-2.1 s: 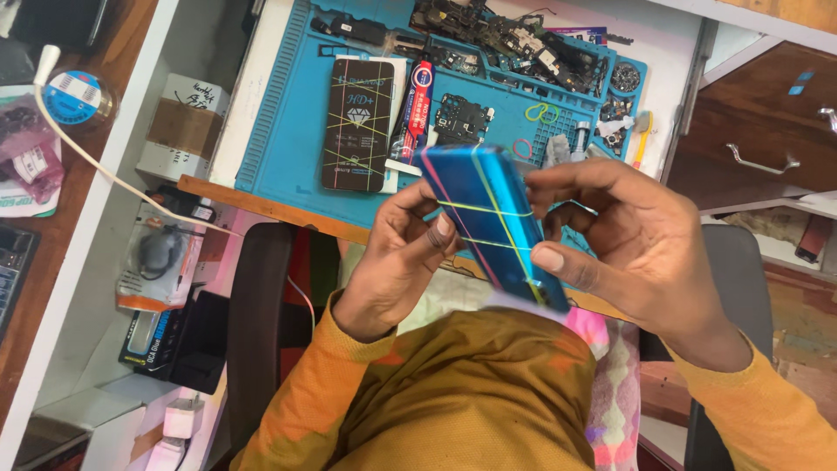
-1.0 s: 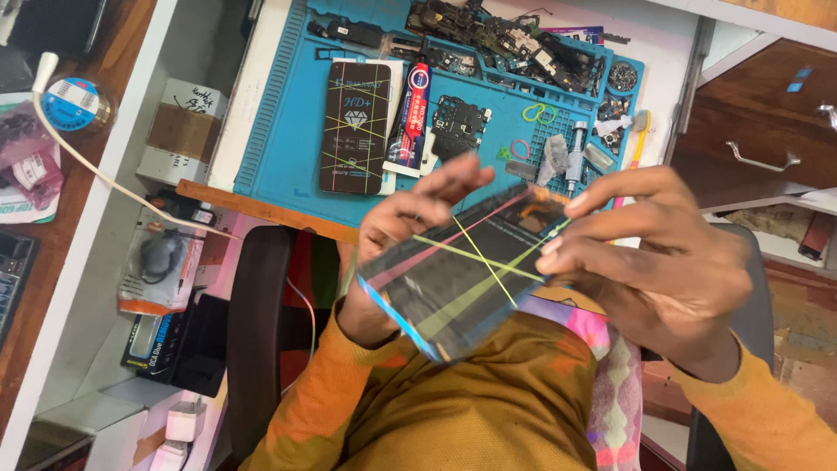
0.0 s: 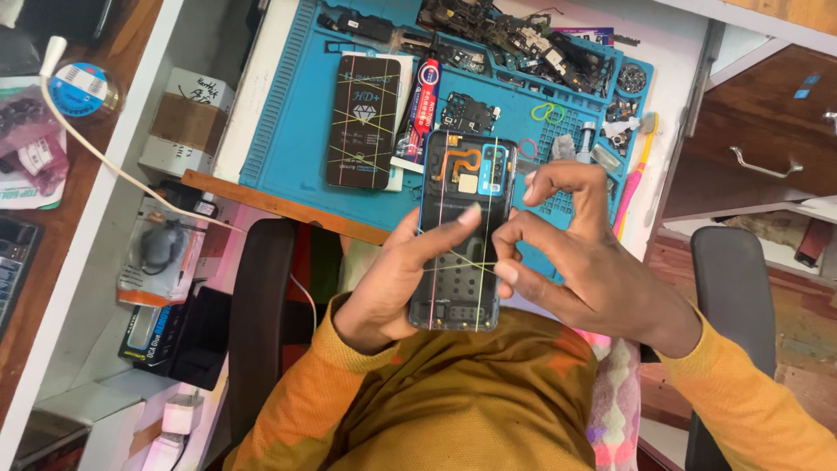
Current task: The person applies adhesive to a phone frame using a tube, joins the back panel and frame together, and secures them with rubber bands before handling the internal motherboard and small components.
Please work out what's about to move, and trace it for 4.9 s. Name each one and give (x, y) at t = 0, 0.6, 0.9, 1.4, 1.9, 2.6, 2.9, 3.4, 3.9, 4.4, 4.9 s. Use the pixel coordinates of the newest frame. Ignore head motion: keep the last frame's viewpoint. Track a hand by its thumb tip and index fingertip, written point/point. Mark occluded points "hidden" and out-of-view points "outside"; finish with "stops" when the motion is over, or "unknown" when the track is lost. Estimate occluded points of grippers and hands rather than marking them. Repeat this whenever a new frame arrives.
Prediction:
blue phone frame with back panel: (463, 232) (471, 224) (488, 219) (542, 275) (501, 250) (560, 267) (547, 259) (530, 185) (504, 177) (501, 183) (491, 188)
yellow rubber band: (464, 264) (455, 249) (468, 257) (599, 240) (525, 251) (696, 256) (633, 131) hidden hidden hidden hidden
left hand: (467, 211)/(493, 209) (497, 231)/(502, 205) (498, 259)/(495, 175) (548, 306)/(576, 215) (470, 241)/(507, 181) (517, 337)/(580, 211) (522, 321)/(561, 212) (501, 194)/(480, 106) (479, 180)/(476, 137) (480, 195)/(469, 141) (474, 190)/(460, 148)
right hand: (495, 277)/(513, 262) (489, 261)/(493, 241) (508, 280)/(508, 268) (639, 231)/(610, 237) (588, 228)/(588, 244) (706, 236)/(685, 224) (655, 154)/(648, 122) (559, 199)/(549, 178) (538, 189)/(526, 174) (534, 188)/(516, 178) (527, 184)/(514, 171)

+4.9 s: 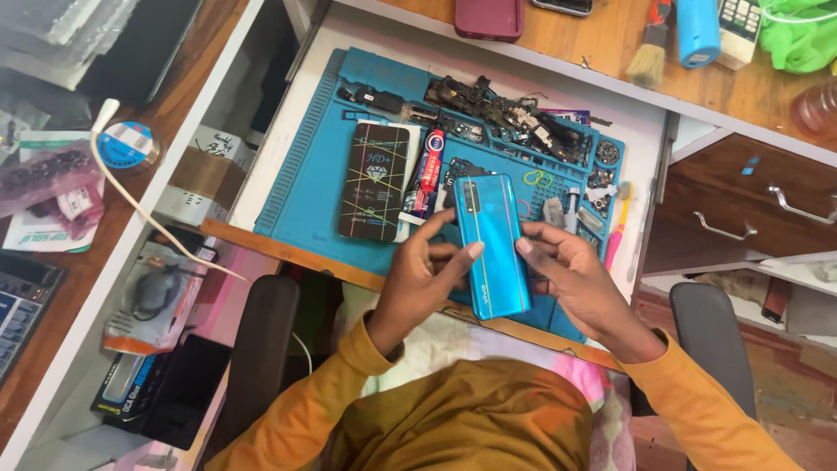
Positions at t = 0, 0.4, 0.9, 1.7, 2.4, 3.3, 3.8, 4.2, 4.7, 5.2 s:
blue phone frame with back panel: (492, 246) (500, 254) (508, 266) (503, 272) (501, 296) (494, 292) (561, 186) (588, 214) (563, 147) (543, 177)
left hand: (478, 249)/(464, 210) (492, 270)/(470, 212) (495, 278)/(485, 221) (487, 264)/(485, 234) (477, 275)/(471, 260) (456, 266)/(466, 250) (401, 250)/(405, 240) (454, 247)/(448, 235) (435, 278)/(423, 255) (436, 268)/(420, 240)
right hand: (524, 244)/(510, 231) (522, 244)/(506, 236) (534, 237)/(514, 228) (527, 248)/(511, 228) (513, 274)/(500, 260) (504, 271)/(489, 251) (603, 188)/(591, 176) (619, 203)/(599, 195) (535, 173)/(521, 149) (502, 213)/(511, 175)

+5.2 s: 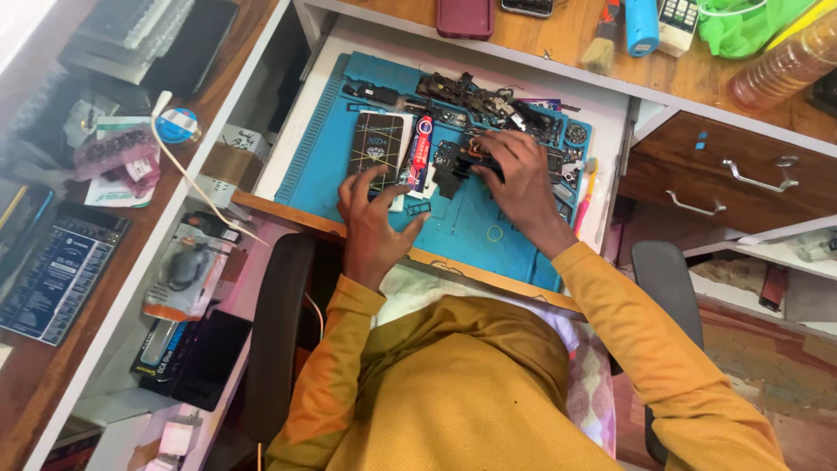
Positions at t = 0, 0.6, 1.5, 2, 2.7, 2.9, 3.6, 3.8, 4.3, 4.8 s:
blue phone frame with back panel: (517, 154) (518, 159) (518, 159) (518, 159) (485, 142) (472, 142) (358, 148) (372, 145) (374, 141) (377, 132)
flat white card: (407, 141) (407, 141) (407, 141) (407, 141) (407, 141) (407, 141) (407, 141) (407, 141) (407, 141) (400, 125)
red and blue adhesive tube: (418, 153) (418, 153) (418, 153) (418, 153) (418, 153) (418, 153) (418, 153) (418, 153) (418, 153) (422, 116)
phone motherboard: (450, 167) (451, 168) (446, 164) (441, 151) (432, 122) (432, 122) (432, 122) (437, 114) (433, 121) (437, 126)
left hand: (420, 219)/(406, 194) (408, 206)/(412, 184) (406, 204)/(410, 190) (414, 205)/(410, 200) (417, 190)/(412, 183) (412, 175)/(409, 125) (364, 123)/(331, 99) (387, 142)/(339, 111) (397, 155)/(362, 100) (404, 160)/(356, 96)
right hand: (474, 172)/(479, 139) (442, 200)/(437, 183) (452, 181)/(456, 170) (453, 185)/(450, 174) (479, 163)/(487, 92) (447, 166)/(480, 109) (425, 177)/(428, 154) (440, 159)/(447, 138) (434, 134)/(443, 116) (410, 121)/(426, 101)

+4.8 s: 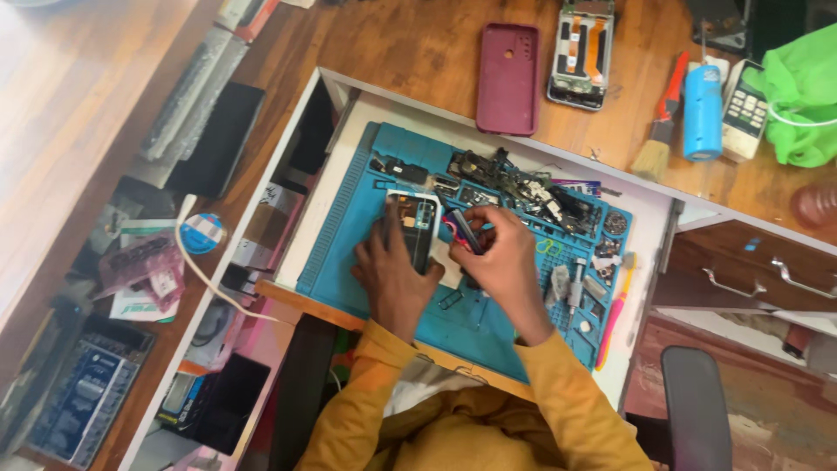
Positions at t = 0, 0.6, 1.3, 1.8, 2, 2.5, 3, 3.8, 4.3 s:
blue phone frame with back panel: (411, 242) (381, 241) (374, 252) stops
flat white card: (435, 229) (412, 244) (405, 253) stops
red and blue adhesive tube: (463, 233) (654, 299) (658, 280) (637, 296) stops
white tissue: (449, 267) (449, 267) (466, 240) (584, 215) (589, 220) (582, 226) stops
phone motherboard: (482, 263) (485, 262) (485, 262) (485, 262) (485, 262) (489, 268) (443, 237) (458, 243) (458, 243)
small black SIM tray: (450, 300) (450, 300) (450, 300) (450, 300) (453, 305) (459, 314) (415, 294) hidden hidden
crumpled grey wipe: (558, 283) (558, 283) (558, 283) (558, 283) (558, 283) (558, 283) (558, 283) (558, 283) (534, 297)
left hand: (438, 269)/(390, 204) (413, 274)/(409, 218) (451, 229)/(451, 223) (446, 251)/(441, 245) (446, 310)/(447, 287) (456, 321)/(459, 308) (420, 294)/(422, 280) (423, 291)/(426, 276) (428, 291)/(430, 272)
right hand: (450, 245)/(468, 217) (642, 280)/(669, 270) (635, 265)/(664, 255) (590, 217)/(596, 204) (591, 223)/(601, 204) (494, 268)/(513, 250) (432, 261)/(442, 241) (569, 306)/(585, 297) (547, 303)/(570, 300)

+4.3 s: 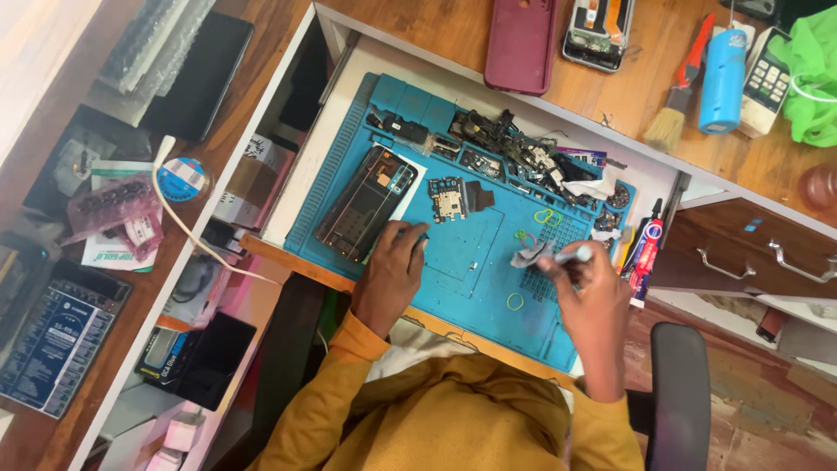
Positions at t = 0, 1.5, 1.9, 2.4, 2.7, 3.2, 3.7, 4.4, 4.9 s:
silver precision screwdriver: (572, 255) (498, 252) (490, 242) (482, 235) (474, 228) (474, 227) (492, 225) (529, 224) (524, 225)
crumpled grey wipe: (532, 255) (587, 250) stops
left hand: (423, 245)/(425, 225) (422, 243)/(429, 226) (422, 242)/(428, 225) (420, 243)/(429, 227) (421, 249)/(430, 233) (441, 255)/(435, 242) (436, 252)/(432, 245) (445, 199)/(447, 193) (451, 200)/(448, 189)
right hand: (544, 263)/(567, 261) (490, 257)/(487, 246) (480, 247)/(475, 235) (473, 240)/(468, 223) (471, 231)/(468, 211) (476, 229)/(470, 211) (493, 223)/(487, 207) (531, 224)/(526, 209) (526, 224)/(521, 209)

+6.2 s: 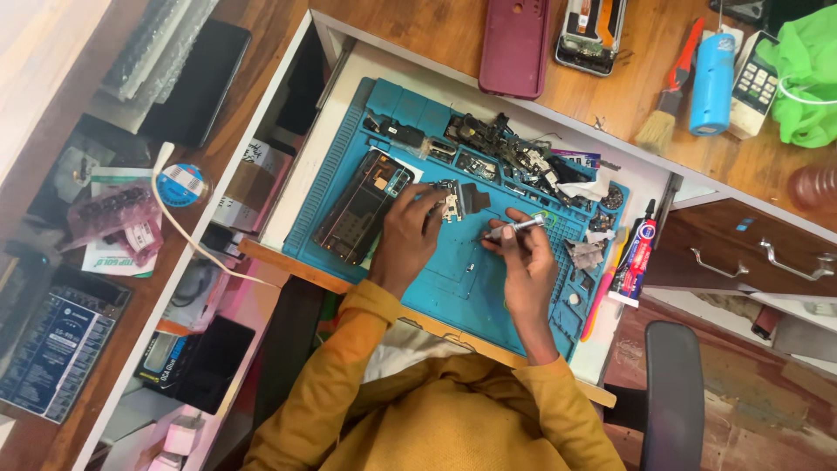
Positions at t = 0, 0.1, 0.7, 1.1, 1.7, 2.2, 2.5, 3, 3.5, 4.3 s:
silver precision screwdriver: (513, 228) (510, 229) (490, 222) (492, 203) (485, 173) (520, 182) (519, 262) (515, 248) (541, 234) (547, 234)
left hand: (442, 209)/(445, 193) (439, 220)/(442, 206) (433, 239)/(437, 229) (434, 242)/(436, 230) (431, 239)/(434, 229) (431, 240)/(433, 230) (433, 240)/(435, 230) (435, 245)/(437, 234) (464, 273)/(467, 261) (448, 194)/(449, 191)
right hand: (508, 228)/(508, 212) (504, 228)/(505, 212) (482, 222)/(484, 204) (489, 202)/(487, 187) (480, 171)/(478, 167) (519, 182)/(512, 176) (511, 266)/(514, 251) (507, 248)/(514, 237) (539, 232)/(547, 219) (546, 234)/(550, 221)

